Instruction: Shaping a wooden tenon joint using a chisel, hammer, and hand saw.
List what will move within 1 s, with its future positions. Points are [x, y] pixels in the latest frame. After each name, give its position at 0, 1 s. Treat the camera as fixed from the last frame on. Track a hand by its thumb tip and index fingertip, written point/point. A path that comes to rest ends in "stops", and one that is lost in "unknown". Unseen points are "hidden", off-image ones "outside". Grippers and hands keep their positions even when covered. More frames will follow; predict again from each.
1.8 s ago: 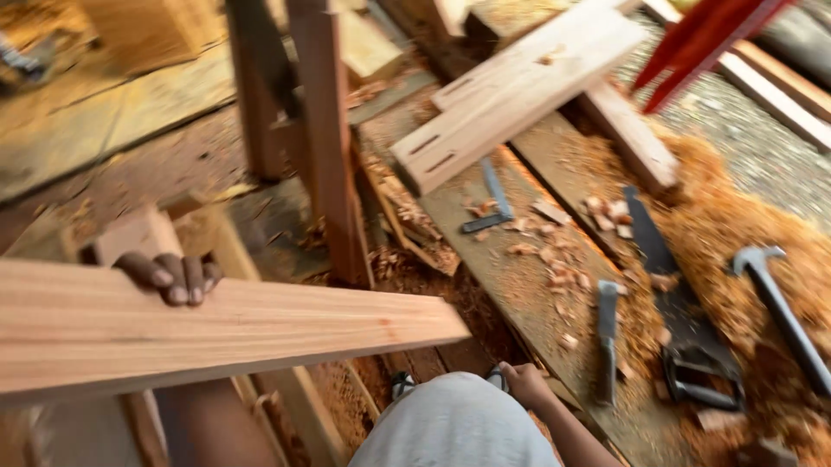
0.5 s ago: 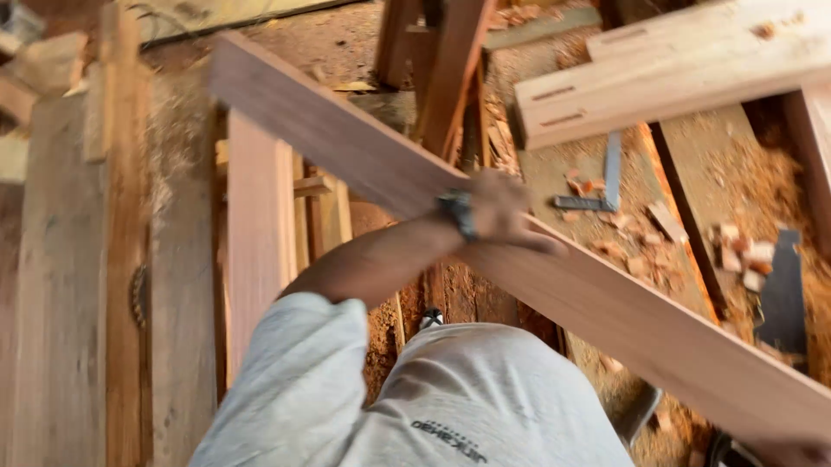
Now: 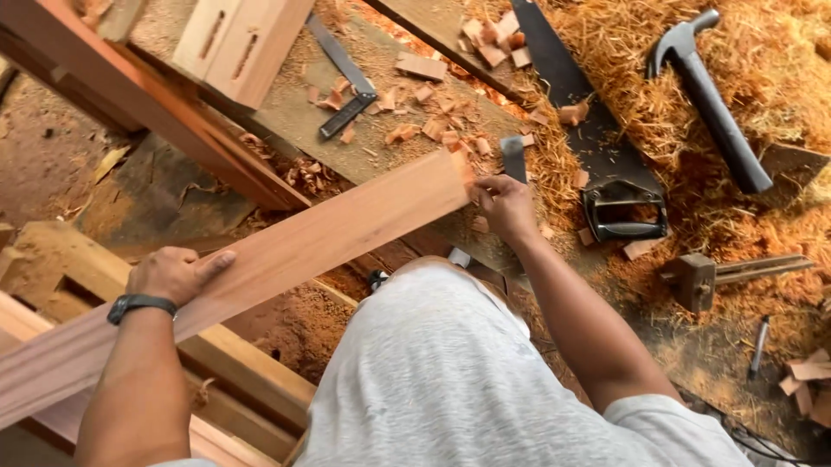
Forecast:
long pinkish wooden plank: [227, 285] [228, 256]
wooden-handled chisel: [515, 169] [518, 200]
left hand: [232, 248]/[187, 278] [462, 208]/[453, 166]
right hand: [473, 192]/[471, 183] [518, 233]/[524, 226]

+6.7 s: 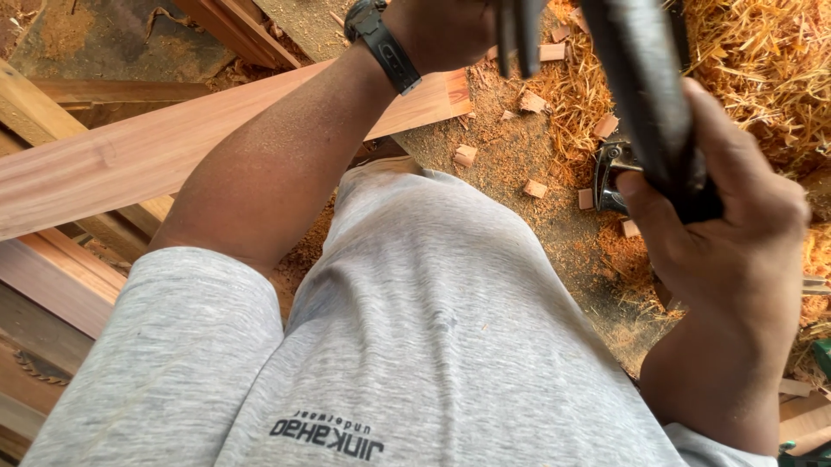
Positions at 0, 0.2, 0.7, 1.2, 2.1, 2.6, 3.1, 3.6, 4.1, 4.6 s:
wooden-handled chisel: hidden hidden hidden hidden outside outside outside [497, 3] stops
claw hammer with black handle: [639, 78] [619, 75] [573, 77] [570, 80] [636, 89] [642, 101] stops
left hand: [475, 19]/[468, 25] [471, 41]/[462, 48] [489, 35]/[473, 45] [502, 13]/[485, 11] outside/[500, 11] outside/[500, 15] outside/[490, 19] [512, 14]/[481, 32] unknown
right hand: [631, 177]/[688, 89] [624, 171]/[676, 83] [610, 187]/[649, 92] [601, 196]/[637, 99] [634, 210]/[691, 119] [640, 219]/[701, 134] [641, 219]/[704, 137] [646, 216]/[708, 134] [646, 216]/[713, 131] [646, 216]/[714, 130]

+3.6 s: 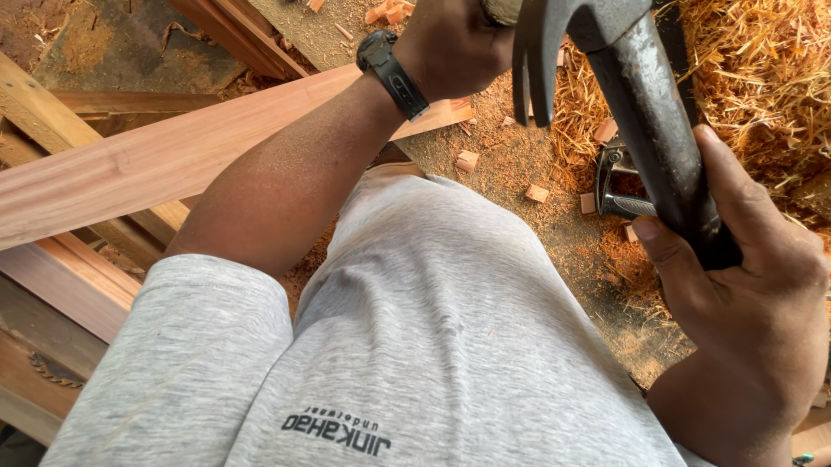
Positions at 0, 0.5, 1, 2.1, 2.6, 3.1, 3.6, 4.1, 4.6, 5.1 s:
wooden-handled chisel: [500, 12] [500, 11] [500, 9] hidden hidden outside outside outside outside outside
claw hammer with black handle: [643, 106] [647, 105] [645, 104] [576, 119] [559, 137] [564, 112] [672, 95] [648, 102] [556, 82] [631, 98]
right hand: [650, 216]/[709, 134] [650, 215]/[714, 130] [650, 215]/[715, 130] [618, 233]/[651, 145] [610, 242]/[653, 156] [599, 234]/[641, 146] [659, 228]/[765, 138] [632, 228]/[726, 135] [599, 203]/[640, 129] [626, 233]/[703, 149]

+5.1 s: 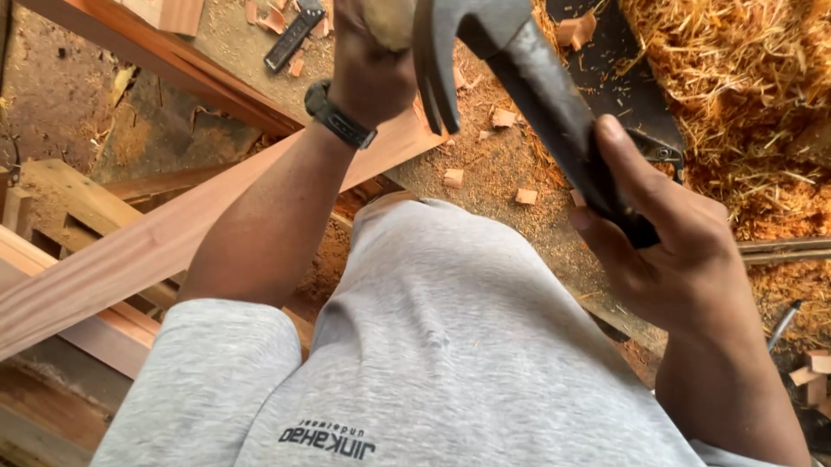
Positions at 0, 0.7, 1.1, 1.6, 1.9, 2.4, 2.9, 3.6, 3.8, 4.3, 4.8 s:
long pinkish wooden plank: [169, 239] [169, 239] [169, 239] [169, 239] [169, 239] [169, 239] [169, 239] [169, 239] [169, 239] [173, 237] [202, 185]
wooden-handled chisel: [388, 23] [361, 13] [377, 29] [399, 52] [403, 89] [408, 73] [367, 67] [286, 54] [340, 64] [259, 204] [289, 117]
claw hammer with black handle: [543, 97] [505, 109] [544, 83] [551, 103] [569, 115] [529, 141] [496, 183] [528, 176] [525, 188] stops
left hand: [417, 21]/[401, 2] [395, 5]/[358, 4] [458, 31]/[434, 67] [444, 47]/[433, 79] [470, 107]/[424, 129] [458, 67]/[435, 104] [488, 128]/[451, 157] [304, 4]/[312, 37] [423, 79]/[381, 47] [344, 195]/[329, 122] [308, 161]/[324, 99]
right hand: [575, 219]/[614, 130] [564, 220]/[577, 140] [576, 208]/[629, 122] [586, 222]/[610, 140] [600, 245]/[665, 168] [582, 246]/[601, 172] [560, 257]/[553, 196] [554, 240]/[560, 188] [551, 241]/[560, 195] [550, 236]/[558, 195] [549, 230]/[559, 192]

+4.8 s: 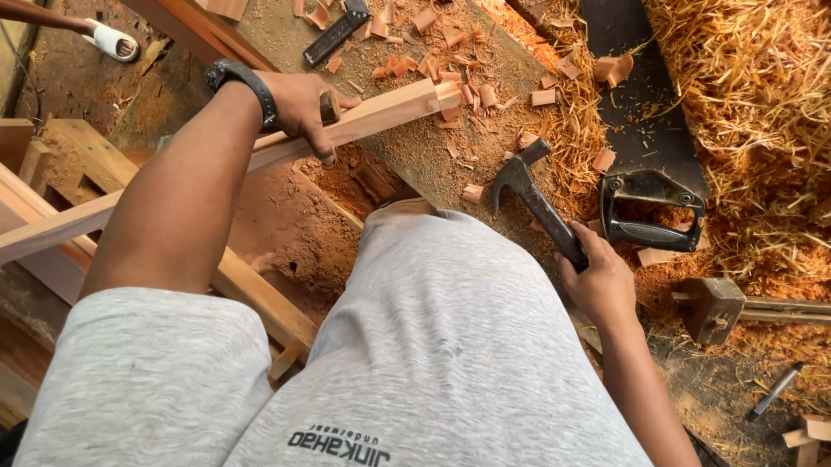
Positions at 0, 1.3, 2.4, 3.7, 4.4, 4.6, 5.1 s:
long pinkish wooden plank: [227, 169] [273, 222] stops
wooden-handled chisel: [322, 114] [456, 112] hidden [515, 124] [499, 118] [492, 124] hidden
claw hammer with black handle: [543, 211] [630, 196] [536, 204] [628, 211] [623, 208] [607, 207] [540, 201]
left hand: [334, 159]/[357, 101] [517, 123]/[490, 100] [519, 162]/[500, 170] [555, 138]/[516, 149] [520, 131]/[497, 143] [541, 153]/[499, 153] [540, 153]/[502, 167]
right hand: [559, 259]/[574, 222] [616, 257]/[659, 208] [566, 275]/[569, 212] [630, 275]/[673, 225] [622, 276]/[665, 216] [616, 278]/[656, 214] [569, 272]/[578, 212]

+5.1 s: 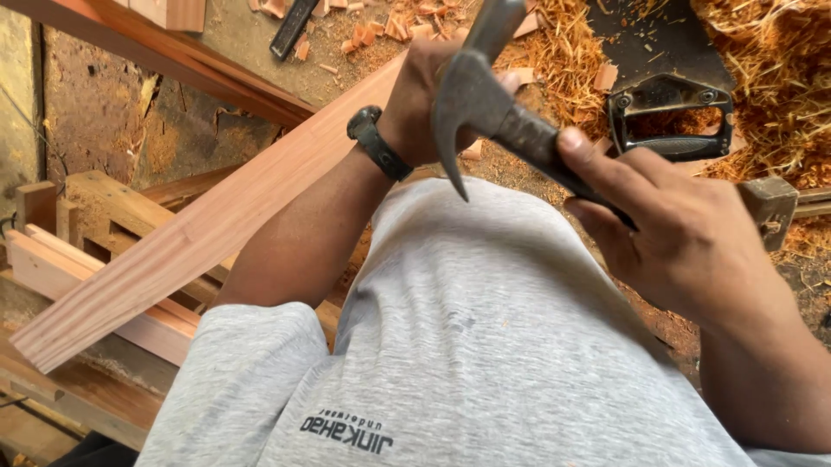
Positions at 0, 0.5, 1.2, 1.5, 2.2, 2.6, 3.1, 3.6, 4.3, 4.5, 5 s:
wooden-handled chisel: hidden hidden hidden [409, 75] [438, 71] [443, 77] [405, 47] [413, 47] [404, 10] outside outside
claw hammer with black handle: [526, 136] [528, 140] [573, 123] [515, 137] [535, 135] [586, 126] [541, 122] [558, 92] [610, 50] [470, 78] [563, 22]
left hand: [516, 83]/[479, 110] [479, 95]/[452, 124] [485, 89]/[458, 121] [477, 68]/[465, 79] [487, 64]/[461, 100] [491, 83]/[459, 101] [465, 21]/[460, 39] [469, 48]/[439, 84] [449, 9]/[431, 32] [457, 23]/[440, 42] outside/[408, 4]
right hand: [574, 206]/[569, 137] [572, 208]/[582, 143] [608, 201]/[642, 124] [565, 207]/[562, 136] [575, 206]/[575, 134] [619, 206]/[643, 131] [579, 191]/[582, 122] [600, 173]/[626, 98] [615, 144]/[680, 41] [532, 150]/[512, 77] [590, 120]/[624, 9]

